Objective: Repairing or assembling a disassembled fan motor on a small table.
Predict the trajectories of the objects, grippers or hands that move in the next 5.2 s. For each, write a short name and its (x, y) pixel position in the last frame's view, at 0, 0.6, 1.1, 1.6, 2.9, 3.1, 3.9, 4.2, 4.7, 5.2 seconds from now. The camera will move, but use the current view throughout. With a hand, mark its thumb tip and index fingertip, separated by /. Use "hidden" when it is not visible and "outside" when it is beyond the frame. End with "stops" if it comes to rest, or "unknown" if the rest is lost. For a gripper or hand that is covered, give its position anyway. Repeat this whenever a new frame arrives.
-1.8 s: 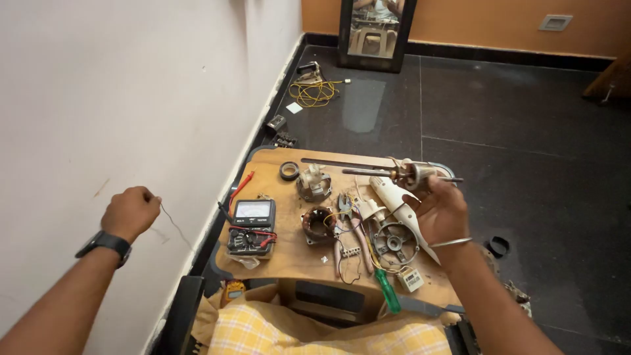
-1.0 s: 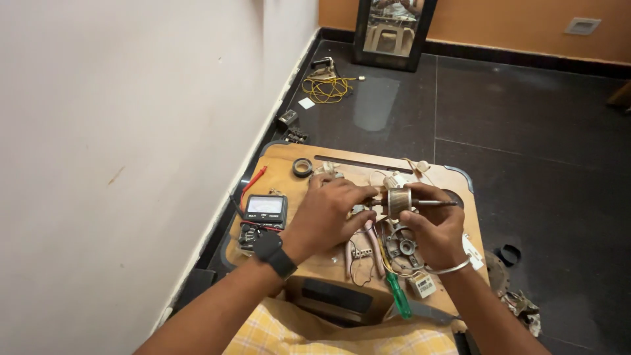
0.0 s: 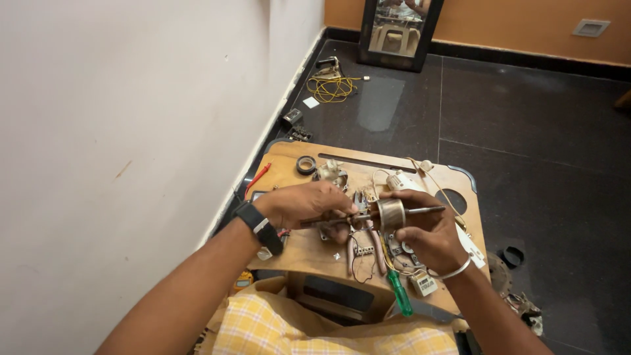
metal rotor with long shaft: (390, 214) (396, 199) (390, 203) (388, 201) (397, 193) (400, 193) (408, 191) (405, 194) (391, 197) (362, 228)
left hand: (354, 206)/(350, 220) (374, 219)/(366, 191) (362, 217)/(367, 205) (366, 214)/(365, 195) (373, 213)/(379, 201) (369, 210)/(377, 201) (364, 194)/(353, 188) (392, 205)/(365, 177) (348, 206)/(351, 184) (333, 237)/(342, 231)
right hand: (400, 234)/(392, 199) (406, 200)/(404, 195) (394, 217)/(400, 191) (393, 210)/(391, 192) (413, 190)/(399, 193) (419, 189)/(405, 192) (431, 188)/(413, 189) (427, 193)/(409, 193) (397, 206)/(396, 187) (370, 247)/(371, 209)

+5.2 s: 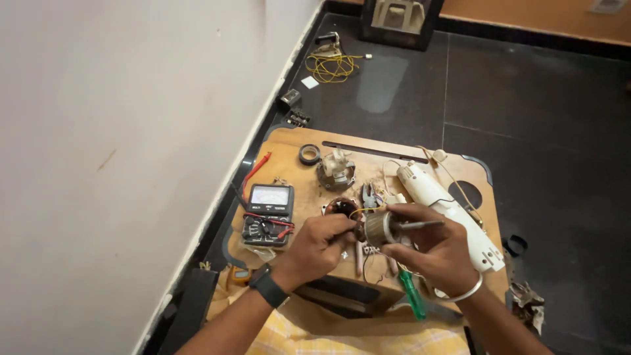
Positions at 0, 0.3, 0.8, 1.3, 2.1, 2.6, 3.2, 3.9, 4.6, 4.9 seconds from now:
metal rotor with long shaft: (379, 229) (387, 226) (385, 214) (379, 206) (374, 193) (374, 201) (363, 190) (370, 193) (364, 192) (366, 188)
left hand: (346, 237)/(356, 231) (358, 234)/(364, 234) (364, 237)/(361, 222) (365, 228)/(363, 229) (360, 220)/(359, 217) (360, 222)/(354, 220) (352, 212)/(347, 210) (354, 217)/(349, 209) (350, 212)/(347, 209) (353, 211)/(347, 200)
right hand: (389, 251)/(390, 209) (389, 250)/(392, 208) (393, 217)/(393, 211) (387, 207)/(380, 197) (390, 199)/(370, 179) (412, 192)/(374, 179) (440, 189)/(397, 187) (425, 184)/(386, 188) (421, 183)/(382, 181) (434, 183)/(399, 175)

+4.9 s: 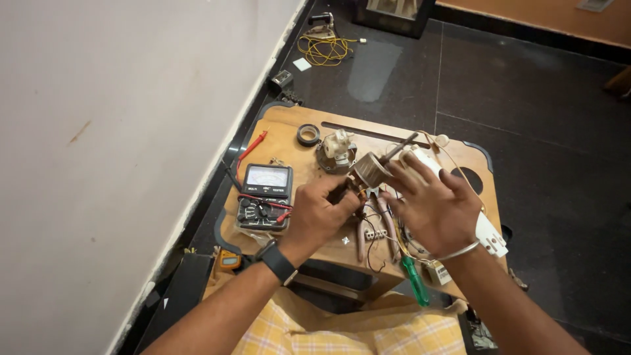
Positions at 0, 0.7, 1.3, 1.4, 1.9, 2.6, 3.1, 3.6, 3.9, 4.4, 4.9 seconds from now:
metal rotor with long shaft: (371, 170) (402, 179) (416, 202) (412, 204) (405, 209) (412, 195) (407, 199) (407, 202) (390, 190) (367, 182) (366, 187)
stator with copper windings and lead wires: (333, 196) (333, 196) (333, 196) (334, 199) (351, 204) (373, 173) (344, 147) (342, 149) (341, 152) (338, 150) (334, 155)
left hand: (358, 193)/(350, 182) (375, 214)/(371, 193) (339, 228)/(337, 181) (336, 231)/(346, 196) (345, 227)/(342, 177) (376, 199)/(359, 151) (326, 161)/(346, 155) (345, 169)/(350, 156) (347, 169)/(348, 157) (350, 171)/(350, 161) (351, 172)/(350, 164)
right hand: (443, 165)/(405, 156) (414, 174)/(397, 178) (403, 208)/(414, 204) (401, 212)/(414, 204) (395, 218)/(409, 204) (399, 202)/(410, 193) (413, 216)/(404, 192) (405, 220)/(410, 188) (389, 209)/(391, 175) (375, 203)/(389, 161) (370, 203)/(389, 174)

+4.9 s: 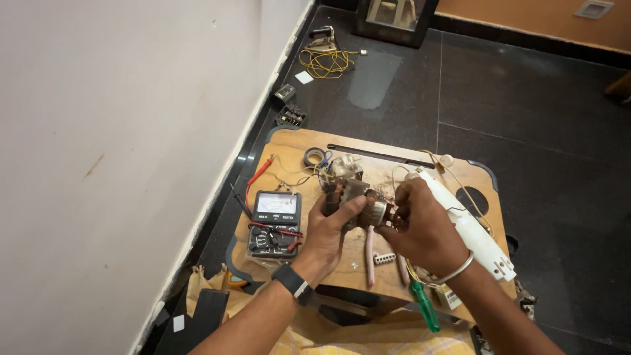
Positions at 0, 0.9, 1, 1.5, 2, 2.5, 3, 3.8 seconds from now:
metal rotor with long shaft: (375, 212) (370, 216) (363, 214) (362, 204) (362, 208) (363, 208) (367, 216) (363, 207)
stator with copper windings and lead wires: (349, 201) (347, 207) (345, 207) (344, 201) (353, 204) (357, 206) (360, 214) (355, 204)
left hand: (360, 201)/(358, 191) (357, 202)/(357, 197) (348, 198)/(350, 195) (337, 190)/(345, 188) (345, 196)/(356, 191) (346, 194)/(358, 194) (350, 189)/(367, 200) (355, 193)/(362, 193)
right hand: (379, 228)/(397, 199) (375, 235)/(395, 211) (376, 234)/(404, 202) (422, 208)/(414, 202) (407, 219)/(402, 213) (404, 219)/(399, 216) (405, 229)/(398, 226) (405, 210)/(407, 228)

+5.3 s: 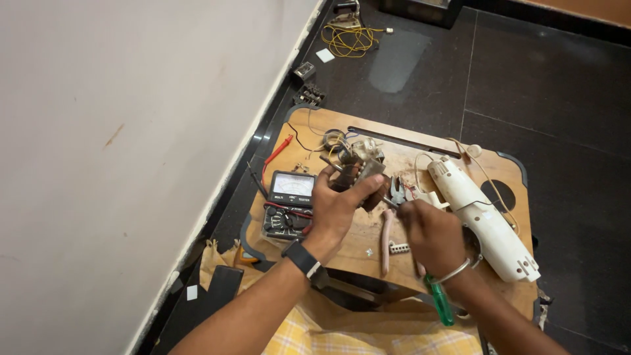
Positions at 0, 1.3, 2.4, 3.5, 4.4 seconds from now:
metal rotor with long shaft: (363, 183) (388, 208) (387, 218) (384, 213) (388, 222)
stator with copper windings and lead wires: (362, 183) (388, 208) (387, 216) (382, 211) (390, 224)
left hand: (376, 178)/(356, 165) (403, 212)/(386, 199) (397, 212)/(386, 201) (392, 201)/(373, 185) (411, 226)/(393, 205)
right hand: (403, 208)/(404, 215) (433, 191)/(419, 194) (431, 232)/(420, 231) (397, 215)/(405, 197) (402, 216)/(360, 174)

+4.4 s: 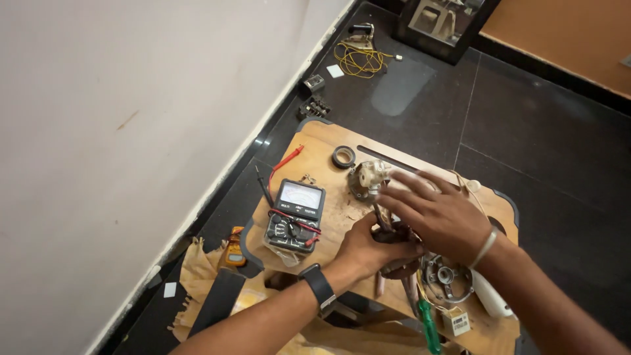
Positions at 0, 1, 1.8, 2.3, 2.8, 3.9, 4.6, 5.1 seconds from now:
metal rotor with long shaft: (394, 245) (385, 236) (396, 257) (397, 259) (397, 248) (404, 261) stops
stator with copper windings and lead wires: (395, 248) (388, 238) (397, 259) (397, 261) (399, 251) (405, 263) (403, 260) (402, 257)
motor end cover with white gearbox: (370, 179) (370, 179) (370, 179) (371, 179) (392, 174) (395, 200) (389, 205) (387, 213)
left hand: (419, 253)/(399, 229) (404, 229)/(393, 218) (419, 258)/(402, 235) (416, 256)/(393, 234) (412, 257)/(382, 221) (423, 264)/(379, 216) (418, 260)/(383, 219) (413, 256)/(378, 213)
right hand: (409, 241)/(377, 194) (430, 232)/(439, 261) (442, 198)/(428, 194) (387, 185)/(389, 177) (415, 167)/(410, 177) (402, 180)/(408, 197) (395, 191)/(407, 204) (399, 201)/(405, 210)

